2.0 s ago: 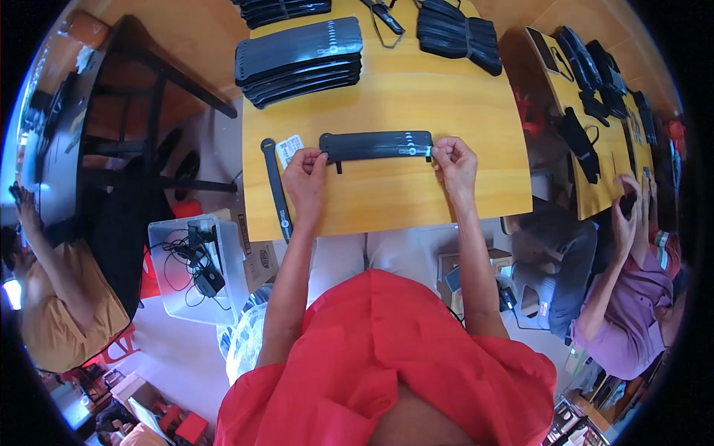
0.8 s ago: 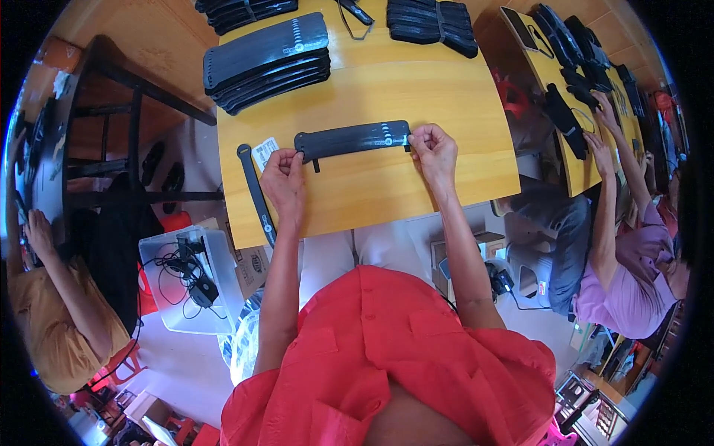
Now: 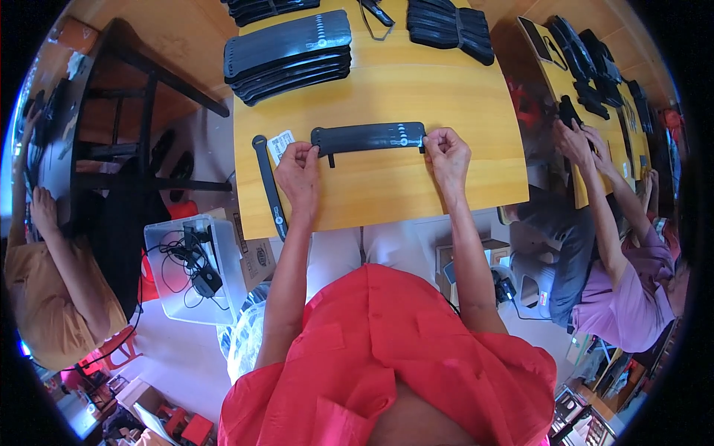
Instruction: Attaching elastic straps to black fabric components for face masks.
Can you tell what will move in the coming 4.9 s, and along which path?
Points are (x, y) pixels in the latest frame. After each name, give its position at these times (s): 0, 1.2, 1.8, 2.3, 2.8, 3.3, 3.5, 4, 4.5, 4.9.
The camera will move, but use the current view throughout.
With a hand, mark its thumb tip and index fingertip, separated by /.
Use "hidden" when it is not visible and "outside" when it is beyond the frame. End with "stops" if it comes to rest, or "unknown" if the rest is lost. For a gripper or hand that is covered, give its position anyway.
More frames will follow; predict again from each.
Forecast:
thin stack of black straps: (269, 187) (269, 187) (269, 187) (269, 187) (269, 187) (269, 187) (269, 187) (273, 195) (266, 234) (272, 222)
left hand: (313, 147)/(310, 147) (314, 146)/(310, 147) (313, 146)/(309, 148) (306, 143)/(297, 137) (370, 160)/(344, 124) (364, 155)/(332, 122) (313, 179)/(282, 152) (265, 253)/(278, 246) (308, 243)/(326, 231) (329, 244)/(344, 221)
right hand: (427, 137)/(428, 138) (425, 136)/(428, 139) (424, 135)/(428, 136) (436, 132)/(433, 133) (373, 155)/(386, 122) (405, 149)/(423, 120) (409, 157)/(425, 132) (301, 229)/(279, 211) (341, 259)/(326, 241) (359, 261)/(348, 251)

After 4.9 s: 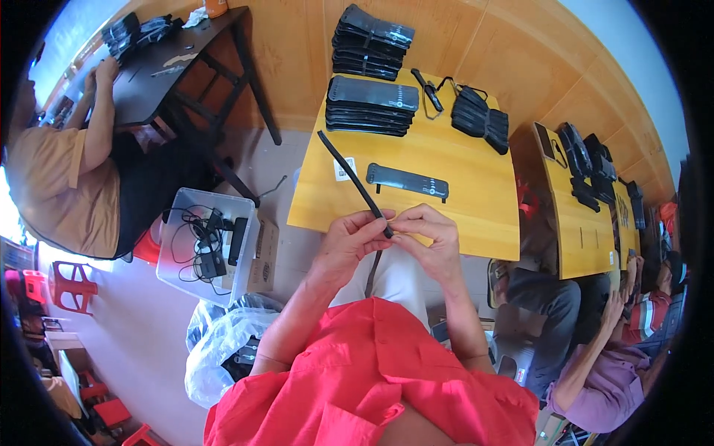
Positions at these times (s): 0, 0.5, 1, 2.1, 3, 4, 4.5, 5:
thin stack of black straps: (355, 181) (354, 181) (355, 172) (350, 172) (352, 176) (391, 202) (407, 222) (398, 268)
left hand: (378, 220)/(390, 212) (384, 219)/(393, 212) (394, 225)/(397, 210) (397, 219)/(396, 206) (392, 216)/(396, 207) (394, 239)/(382, 251) (398, 247)/(387, 275) (345, 282)/(321, 298)
right hand: (396, 237)/(394, 223) (401, 234)/(396, 224) (408, 234)/(403, 227) (410, 229)/(408, 218) (411, 231)/(407, 219) (402, 238)/(402, 237) (400, 247)/(410, 253) (500, 221)/(499, 237)

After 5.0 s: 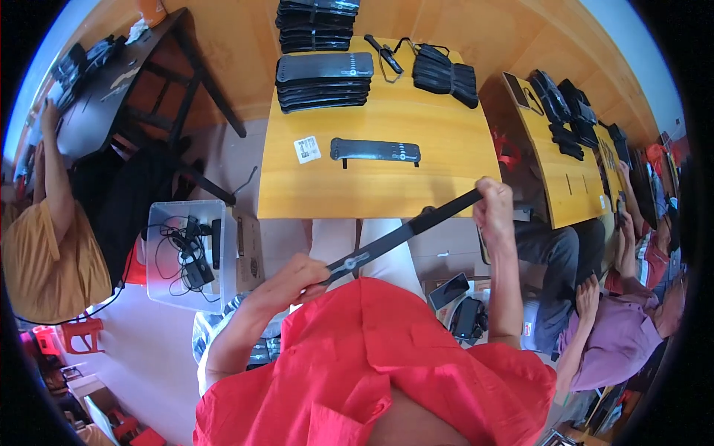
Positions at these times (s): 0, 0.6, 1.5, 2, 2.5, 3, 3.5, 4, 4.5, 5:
thin stack of black straps: (377, 248) (281, 197) (285, 178) stops
black strap with white logo: (446, 211) (492, 212) (392, 232) (380, 185) (378, 161) stops
left hand: (323, 271)/(303, 292) (267, 235)/(268, 259) (382, 261)/(386, 241) (340, 192)/(341, 191) (329, 165)/(329, 161) stops
right hand: (482, 180)/(482, 197) (532, 182)/(534, 202) (420, 232)/(414, 221) (424, 185)/(425, 184) (420, 168)/(419, 169) stops

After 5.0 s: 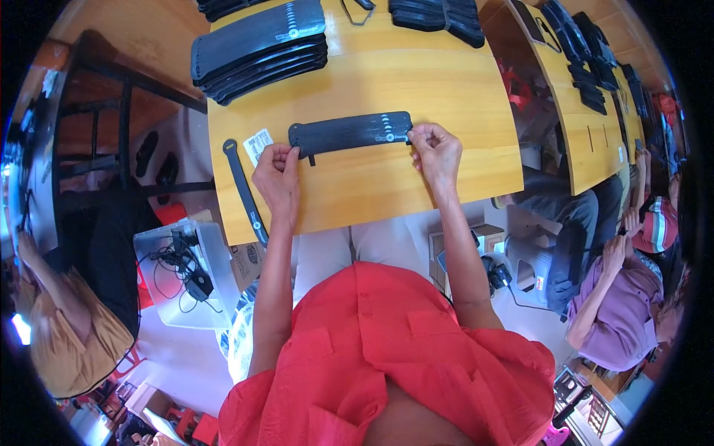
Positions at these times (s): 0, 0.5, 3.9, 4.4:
thin stack of black straps: (243, 191) (243, 191) (255, 189) (232, 223)
left hand: (296, 150)/(291, 151) (294, 149)/(291, 151) (255, 215)/(241, 211) (240, 228)/(247, 221)
right hand: (411, 132)/(413, 134) (411, 132)/(413, 134) (576, 420)/(585, 411) (325, 260)/(331, 259)

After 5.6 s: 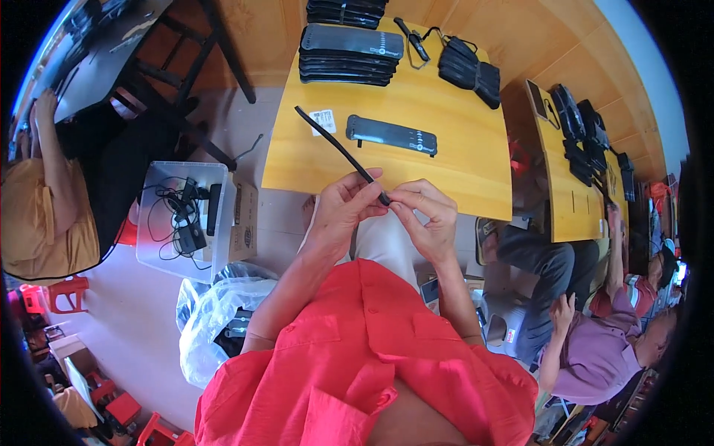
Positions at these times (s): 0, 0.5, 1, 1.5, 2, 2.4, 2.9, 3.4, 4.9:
thin stack of black straps: (343, 152) (344, 142) (346, 141) (345, 136) (324, 162) (338, 155) (352, 148) (360, 161) (356, 146)
left hand: (374, 183)/(381, 173) (386, 179)/(387, 167) (389, 178)/(389, 165) (388, 180)/(385, 165) (386, 193)/(361, 203) (373, 196)/(361, 200) (370, 193)/(366, 195) (374, 197)/(372, 208) (380, 207)/(374, 208)
right hand: (395, 205)/(391, 194) (403, 198)/(400, 189) (406, 196)/(402, 188) (405, 191)/(402, 189) (399, 189)/(397, 188) (384, 194)/(382, 192) (385, 190)/(385, 189) (391, 195)/(387, 189) (401, 206)/(397, 201)

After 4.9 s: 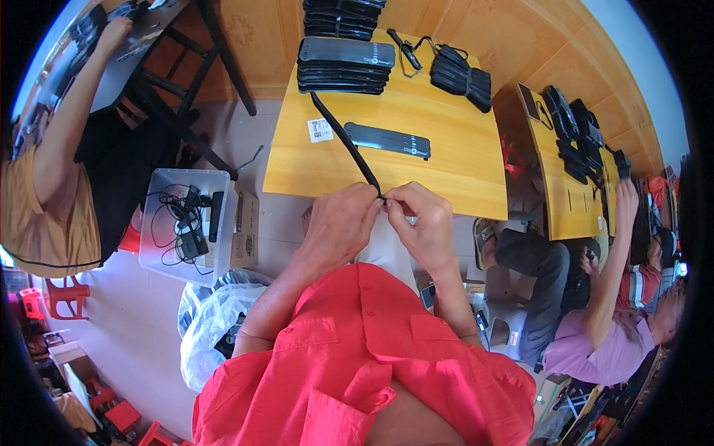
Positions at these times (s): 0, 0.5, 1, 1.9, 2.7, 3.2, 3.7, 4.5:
thin stack of black straps: (349, 145) (363, 166) (377, 157) (378, 199) (251, 182) (301, 161) (296, 155) (296, 155)
black strap with white logo: hidden hidden hidden hidden (464, 234) (425, 230) (383, 216) (384, 158)
left hand: (374, 204)/(368, 205) (381, 208)/(376, 221) (383, 202)/(367, 212) (373, 221)/(363, 240) (211, 196)/(206, 217) (298, 197)/(308, 210) (387, 222)/(390, 202) (342, 150)/(340, 147)
right hand: (394, 202)/(390, 197) (398, 200)/(396, 202) (387, 203)/(387, 205) (389, 221)/(389, 234) (483, 216)/(489, 230) (466, 227)/(464, 222) (409, 214)/(405, 200) (426, 165)/(428, 163)

